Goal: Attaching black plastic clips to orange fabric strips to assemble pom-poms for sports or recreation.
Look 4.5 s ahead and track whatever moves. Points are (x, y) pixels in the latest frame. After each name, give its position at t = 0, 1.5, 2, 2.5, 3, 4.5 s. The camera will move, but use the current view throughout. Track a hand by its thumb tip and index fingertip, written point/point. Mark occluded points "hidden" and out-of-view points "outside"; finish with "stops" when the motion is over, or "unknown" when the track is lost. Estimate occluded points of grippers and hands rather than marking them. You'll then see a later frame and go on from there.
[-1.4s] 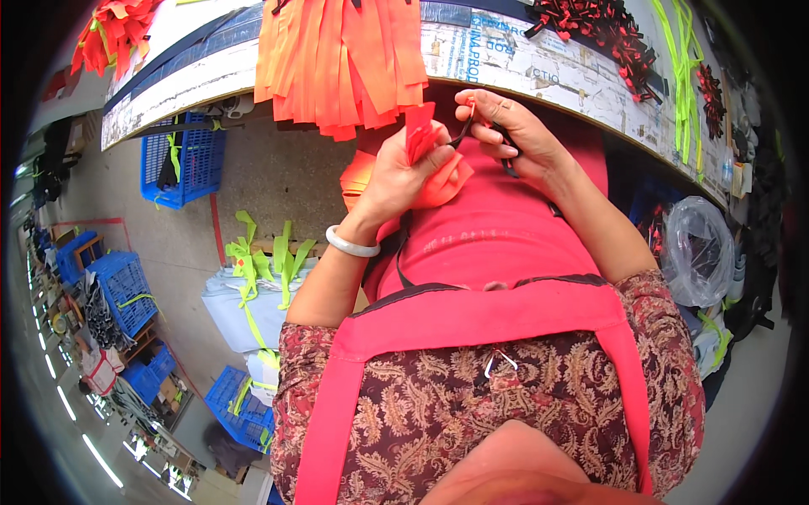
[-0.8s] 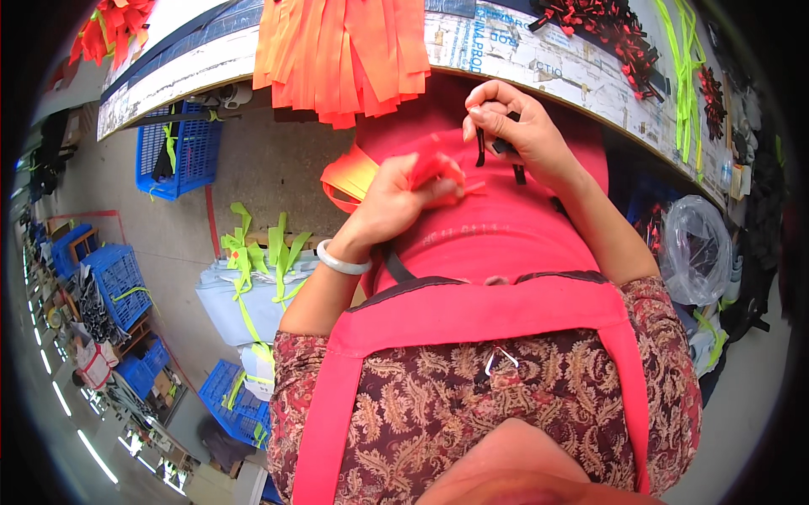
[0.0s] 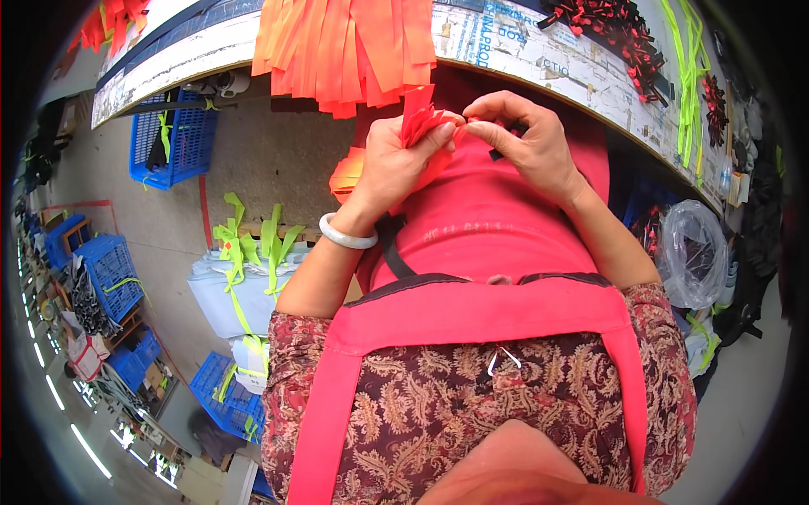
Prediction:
bundle of orange fabric strips: (417, 126) (379, 101) (376, 99) (391, 107) (403, 119) (420, 124)
orange fabric strip: hidden (457, 108) (439, 117) (445, 128) (439, 123) (448, 111)
black clip with red tip: (463, 121) (460, 141) (449, 146) (450, 164) (416, 145) (421, 138)
left hand: (451, 126)/(457, 125) (432, 113)/(436, 101) (426, 111)/(433, 108) (434, 126)/(438, 122) (439, 136)/(448, 118) (456, 132)/(456, 121)
right hand: (477, 125)/(471, 114) (478, 84)/(465, 86) (455, 123)/(456, 123) (458, 133)/(460, 137) (450, 138)/(451, 115) (452, 131)/(458, 116)

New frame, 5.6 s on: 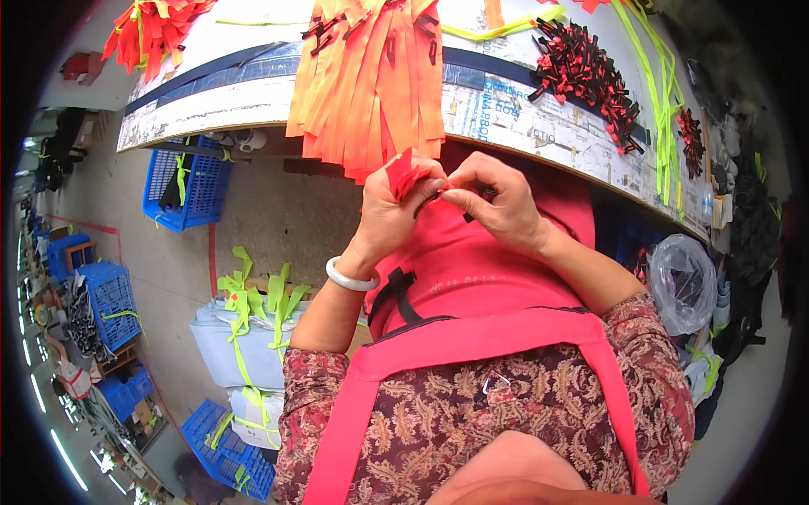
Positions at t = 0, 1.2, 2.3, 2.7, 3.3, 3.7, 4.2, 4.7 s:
bundle of orange fabric strips: (402, 174) (337, 163) (420, 177) (354, 184) (421, 175) (417, 179) (446, 205) (445, 190)
handful of black clips: (480, 202) (449, 150) (485, 134) (679, 168) (495, 182) (487, 187) (490, 216) (494, 204)
orange fabric strip: (441, 192) (404, 214) hidden hidden hidden hidden hidden hidden
black clip with red tip: (427, 202) (413, 154) (433, 53) (433, 53) hidden hidden hidden hidden
orange fabric strip: hidden hidden (444, 134) (564, 119) (484, 226) (461, 201) (461, 201) hidden
left hand: (443, 182)/(439, 182) (374, 150)/(376, 141) (452, 212)/(457, 208) (391, 177)/(403, 170) (449, 179)/(460, 196) (450, 179)/(452, 172) (463, 180)/(460, 182) (474, 200)/(471, 205)
right hand: (448, 199)/(454, 190) (408, 138)/(417, 155) (461, 103)/(457, 110) (688, 109)/(670, 98) (465, 175)/(459, 175) (462, 171)/(468, 170) (462, 180)/(460, 193) (461, 152)/(459, 166)

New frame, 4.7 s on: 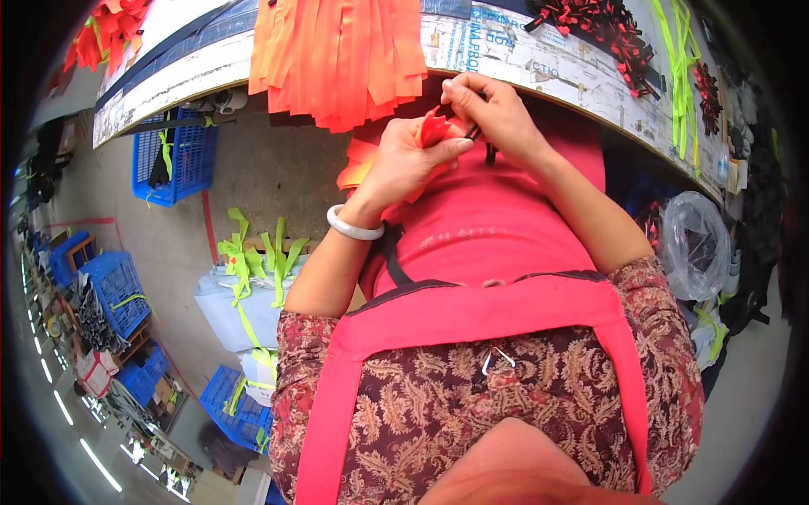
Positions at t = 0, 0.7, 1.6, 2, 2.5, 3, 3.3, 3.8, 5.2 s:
bundle of orange fabric strips: (432, 131) (412, 139) (402, 140) (406, 144) (390, 137) (357, 122) (366, 118) stops
handful of black clips: (490, 146) (499, 154) (507, 152) (491, 170) (493, 162) (500, 140) (490, 150) (498, 156) (484, 161)
orange fabric strip: hidden hidden (436, 158) (428, 168) (431, 163) (443, 142) (439, 147) (431, 124) (419, 131)
black clip with red tip: (471, 133) (455, 127) (473, 143) (464, 157) (461, 137) (409, 149) (421, 148) (427, 161) (425, 163)
left hand: (466, 142)/(463, 147) (449, 147)/(450, 146) (434, 140)/(444, 133) (437, 138)/(443, 138) (430, 137)/(436, 130) (405, 114)/(419, 113) (409, 115)/(425, 116) (413, 127)/(424, 126) (413, 132)/(418, 131)
right hand: (448, 88)/(448, 104) (470, 103)/(450, 110) (465, 110)/(455, 112) (447, 121)/(440, 127) (454, 110)/(453, 119) (460, 90)/(452, 93) (440, 108)/(434, 108) (442, 132)/(442, 133) (437, 130)/(437, 132)

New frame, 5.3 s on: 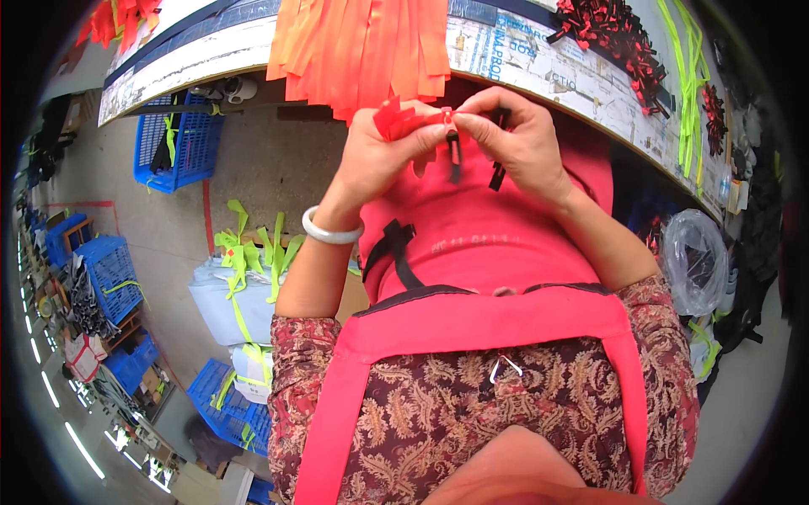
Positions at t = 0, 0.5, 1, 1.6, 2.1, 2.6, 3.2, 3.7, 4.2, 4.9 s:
bundle of orange fabric strips: (397, 121) (413, 141) (420, 148) (433, 127) (486, 134) (486, 139) (456, 114) (435, 106) (457, 141) (333, 110)
handful of black clips: (498, 164) (495, 149) (492, 148) (507, 144) (523, 112) (534, 88) (541, 131) (529, 132) (527, 110) (482, 151)
orange fabric strip: (446, 119) (440, 131) (449, 122) (460, 118) (528, 131) (523, 128) (521, 116) (498, 126) (495, 122) (426, 23)
black clip with red tip: (454, 154) (437, 164) (444, 170) (462, 157) (525, 110) (504, 100) (512, 138) (486, 141) (474, 65) (459, 6)
left hand: (444, 131)/(447, 124) (447, 146)/(454, 134) (454, 149)/(460, 137) (461, 129)/(465, 119) (504, 95)/(517, 100) (504, 95)/(513, 98) (502, 116)/(502, 112) (486, 116)/(486, 113) (502, 152)/(502, 143) (368, 89)/(374, 80)
right hand: (463, 122)/(460, 120) (455, 152)/(458, 133) (456, 151)/(456, 136) (469, 129)/(469, 121) (529, 89)/(526, 93) (518, 77)/(521, 86) (511, 125)/(515, 119) (494, 134)/(496, 128) (495, 98)/(495, 94) outside

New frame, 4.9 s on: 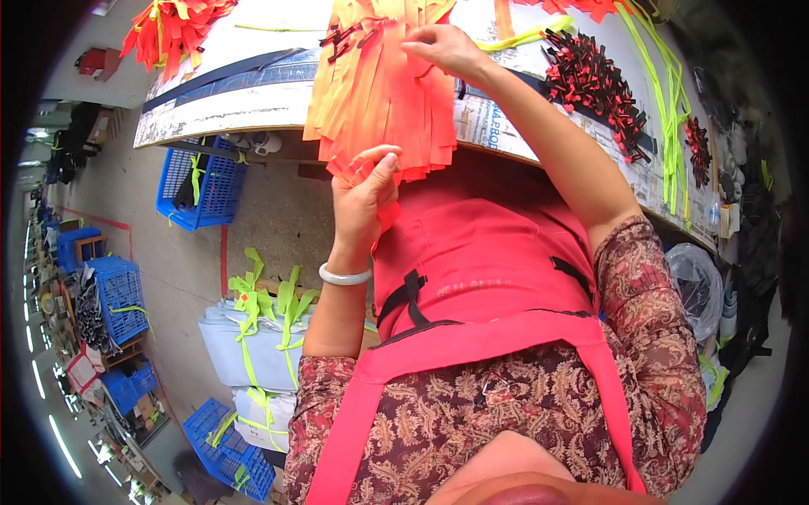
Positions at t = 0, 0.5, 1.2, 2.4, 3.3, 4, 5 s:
bundle of orange fabric strips: (360, 174) (402, 155) (438, 184) (437, 180) (429, 170) (441, 186) (450, 190)
handful of black clips: (478, 210) (458, 232) (473, 158) (490, 180) (501, 207) (510, 222) (497, 198)
black clip with red tip: (460, 87) (438, 62) hidden hidden hidden hidden hidden
orange fabric strip: hidden hidden (437, 155) (458, 167) (453, 201) (452, 227) (462, 222)
black clip with red tip: hidden hidden hidden hidden (480, 191) (471, 205) (480, 195)
left hand: (388, 159)/(393, 151) (427, 137)/(442, 124) (463, 211)/(471, 211) (450, 175)/(443, 173) (454, 179)/(453, 187) (468, 199)/(469, 202) (467, 203)/(472, 202)
right hand: (399, 50)/(405, 48) (418, 232)/(408, 214) (448, 139)/(444, 147) (470, 173)/(468, 174) (473, 159)/(474, 176) (472, 182)/(465, 189) (476, 200)/(476, 192)

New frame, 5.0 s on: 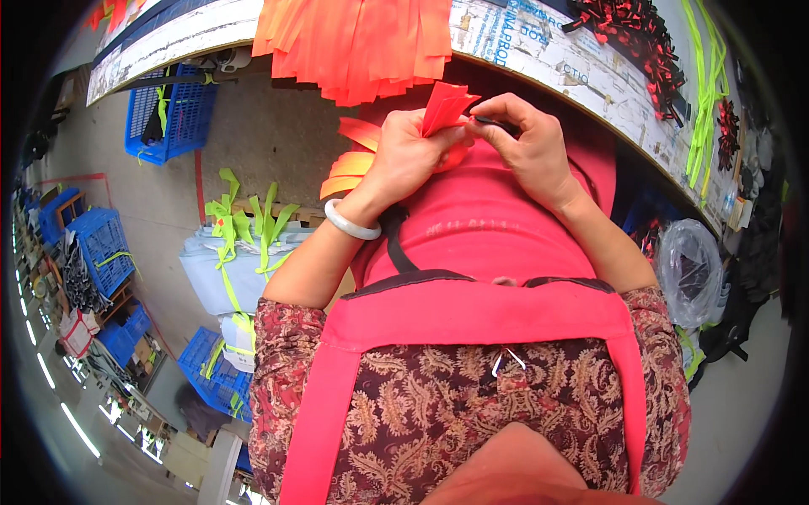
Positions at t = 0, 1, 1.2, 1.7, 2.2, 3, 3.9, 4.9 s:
bundle of orange fabric strips: (444, 111) (413, 104) (428, 103) (413, 95) (395, 93) (398, 101) (416, 127) (420, 120)
handful of black clips: (504, 129) (544, 157) (508, 127) (494, 139) (495, 140) (490, 148) (489, 133) (489, 133)
orange fabric strip: (455, 151) (444, 146) (458, 137) (455, 121) (445, 127) (435, 150) (444, 124) (450, 124)
black clip with red tip: (482, 121) (432, 146) (444, 153) (445, 146) (432, 153) (443, 166) hidden (450, 152)
left hand: (464, 130)/(471, 129) (440, 116)/(447, 115) (450, 122)/(458, 121) (445, 113)/(451, 108) (430, 114)/(439, 112) (431, 132)/(439, 130) (442, 133)/(447, 120) (443, 131)/(451, 121)
right hand: (477, 128)/(477, 116) (518, 139)/(501, 120) (482, 116)/(470, 97) (465, 119)/(458, 123) (458, 128)/(455, 127) (454, 143)/(458, 143) (449, 141)/(450, 122) (450, 140)/(455, 123)

